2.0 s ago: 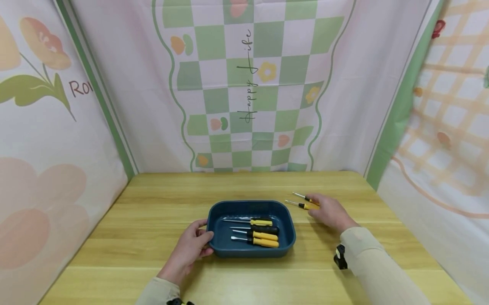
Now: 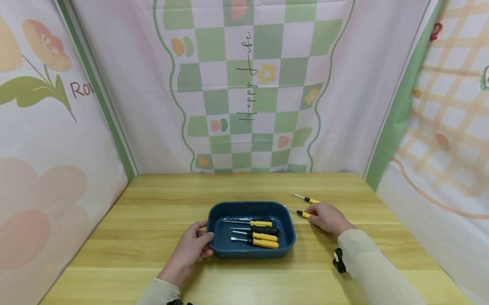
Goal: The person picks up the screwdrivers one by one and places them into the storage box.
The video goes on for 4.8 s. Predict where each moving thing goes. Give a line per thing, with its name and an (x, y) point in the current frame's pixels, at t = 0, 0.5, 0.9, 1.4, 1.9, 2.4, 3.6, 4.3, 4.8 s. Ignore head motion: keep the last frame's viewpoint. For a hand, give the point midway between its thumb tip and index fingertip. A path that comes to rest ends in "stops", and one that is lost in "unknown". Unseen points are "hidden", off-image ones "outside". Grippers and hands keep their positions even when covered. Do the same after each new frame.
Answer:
small yellow and black screwdriver: (303, 214) (301, 208) (299, 201) (289, 198) (275, 203) (265, 212) (252, 236) (252, 242) (251, 243)
right hand: (318, 217) (315, 212) (312, 206) (303, 201) (289, 205) (279, 214) (266, 234) (267, 239) (267, 240)

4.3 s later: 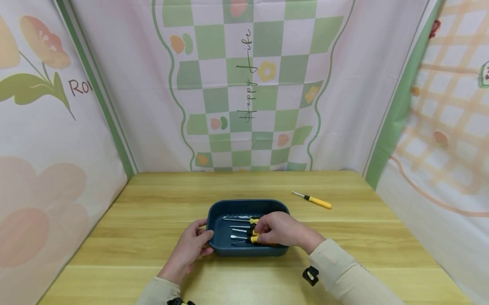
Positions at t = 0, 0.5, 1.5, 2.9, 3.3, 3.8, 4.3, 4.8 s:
right hand: (266, 237) (266, 238) (267, 239) (265, 230) (266, 222) (273, 211) (283, 202) (296, 194)

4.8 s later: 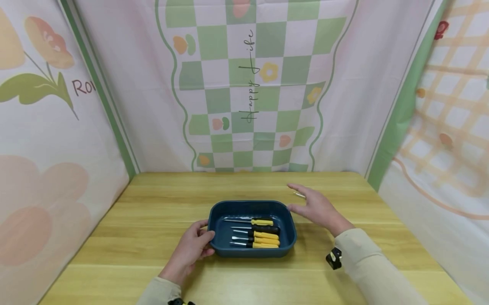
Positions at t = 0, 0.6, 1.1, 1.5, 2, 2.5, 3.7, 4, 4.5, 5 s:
small yellow and black screwdriver: (301, 196) (301, 196) (301, 196) (301, 196) (301, 196) (312, 198) (310, 204) (307, 205) (303, 203) (297, 198)
right hand: (298, 195) (307, 193) (314, 194) (319, 194) (321, 198) (323, 202) (324, 208) (322, 209) (318, 209) (311, 203)

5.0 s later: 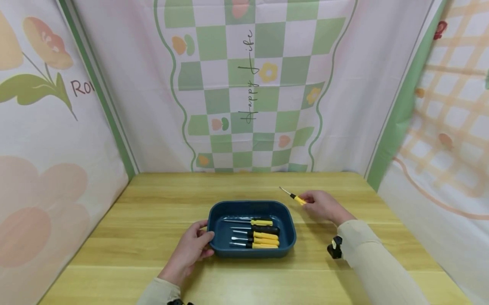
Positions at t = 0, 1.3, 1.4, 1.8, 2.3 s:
small yellow and black screwdriver: (296, 198) (277, 193) (275, 194) (268, 200) hidden
right hand: (311, 203) (293, 196) (291, 197) (284, 202) unknown

